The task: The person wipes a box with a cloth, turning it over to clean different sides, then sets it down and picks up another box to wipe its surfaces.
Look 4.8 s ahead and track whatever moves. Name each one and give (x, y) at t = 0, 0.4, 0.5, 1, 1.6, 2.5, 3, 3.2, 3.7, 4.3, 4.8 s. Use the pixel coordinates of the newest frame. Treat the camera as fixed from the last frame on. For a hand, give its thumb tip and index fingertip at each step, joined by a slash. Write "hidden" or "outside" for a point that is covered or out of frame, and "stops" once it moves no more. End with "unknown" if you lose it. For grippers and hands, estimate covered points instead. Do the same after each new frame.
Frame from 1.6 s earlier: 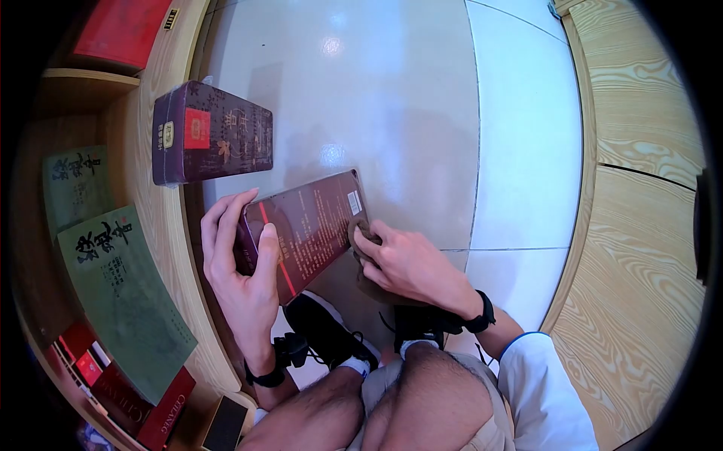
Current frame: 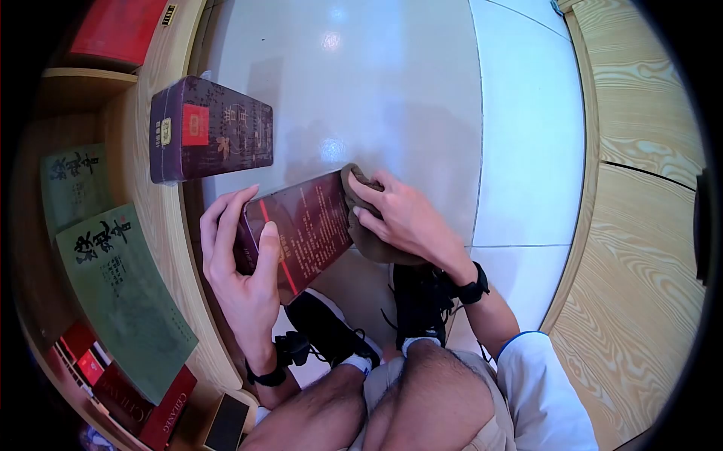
brown cloth: (366, 223) (369, 229) (371, 235) (369, 230) (382, 260) (390, 237) (371, 223) (374, 230) (377, 238) (383, 254) (389, 262)
right hand: (361, 209)/(353, 176) (364, 218)/(356, 185) (365, 223)/(356, 189) (367, 235)/(358, 200) (381, 256)/(371, 225) (389, 219)/(374, 181) (370, 208)/(356, 166) (372, 216)/(358, 176) (377, 226)/(362, 189) (386, 247)/(370, 212) (393, 255)/(373, 225)

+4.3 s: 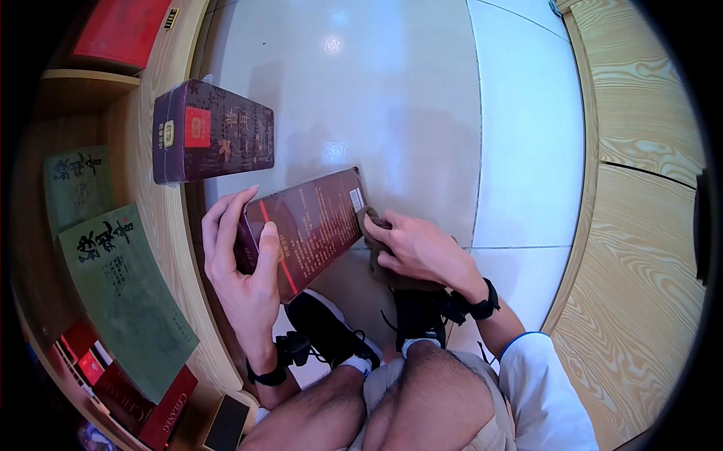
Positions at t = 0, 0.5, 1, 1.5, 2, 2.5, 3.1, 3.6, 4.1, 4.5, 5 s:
brown cloth: (382, 255) (388, 263) (377, 221) (380, 228) (386, 234) (388, 240) (392, 249) (393, 256) (394, 265) (396, 269) (392, 280)
right hand: (385, 248)/(369, 213) (392, 257)/(373, 226) (377, 207)/(356, 166) (379, 213)/(364, 177) (383, 219)/(372, 186) (385, 227)/(372, 198) (388, 238)/(376, 212) (388, 246)/(375, 219) (386, 252)/(380, 227) (389, 257)/(378, 230) (384, 270)/(371, 246)

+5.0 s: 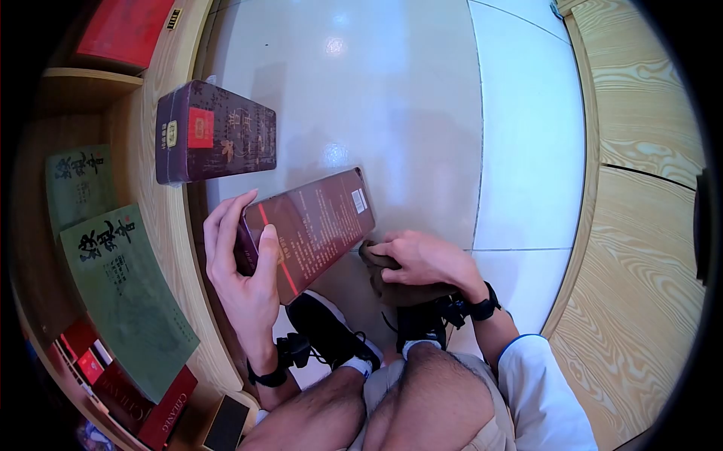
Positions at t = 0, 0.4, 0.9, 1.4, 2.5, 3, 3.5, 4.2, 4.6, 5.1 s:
maroon tea box: (306, 232) (306, 232) (306, 232) (305, 232) (307, 233) (314, 232) (317, 231) (314, 234) (320, 233) (325, 236)
brown cloth: (393, 282) (384, 287) (368, 277) (364, 280) (386, 296) (355, 266) (425, 273) (428, 272) (433, 266) (438, 256)
right hand: (385, 272)/(372, 248) (381, 273)/(362, 248) (375, 281)/(347, 202) (365, 285)/(331, 211) (358, 277)/(368, 254) (333, 267)/(356, 194) (335, 269)/(349, 198) (337, 274)/(344, 200) (341, 270)/(356, 201) (351, 269)/(362, 205)

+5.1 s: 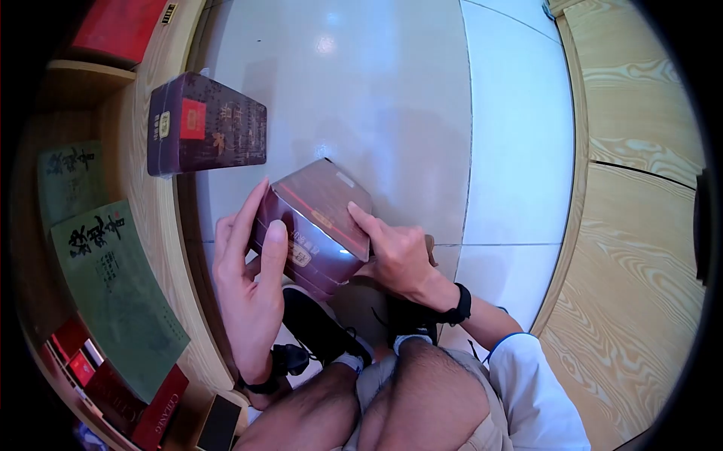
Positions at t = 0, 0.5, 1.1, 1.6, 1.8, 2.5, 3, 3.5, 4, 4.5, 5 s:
maroon tea box: (315, 228) (328, 248) (256, 247) (187, 271) (178, 276) (142, 300) (144, 313) (150, 312) hidden hidden hidden
brown cloth: (428, 248) (418, 287) (402, 276) (379, 243) (340, 248) (293, 274) (261, 299) (251, 309) (254, 308) (257, 305) (268, 300)
left hand: (276, 220)/(264, 183) (321, 322)/(255, 196) (260, 313)/(249, 272) (119, 320)/(118, 272) (115, 323)/(114, 279) (92, 350)/(91, 307) (108, 346)/(95, 321) (124, 346)/(98, 329) unknown
right hand: (341, 263)/(352, 198) (374, 264)/(362, 206) (357, 271)/(326, 200) (390, 163)/(368, 175) (372, 172)/(341, 179) (287, 264)/(267, 225) (247, 285)/(232, 250) (235, 308)/(221, 280) (231, 300)/(203, 267) (232, 286)/(205, 257) (231, 280)/(209, 256)

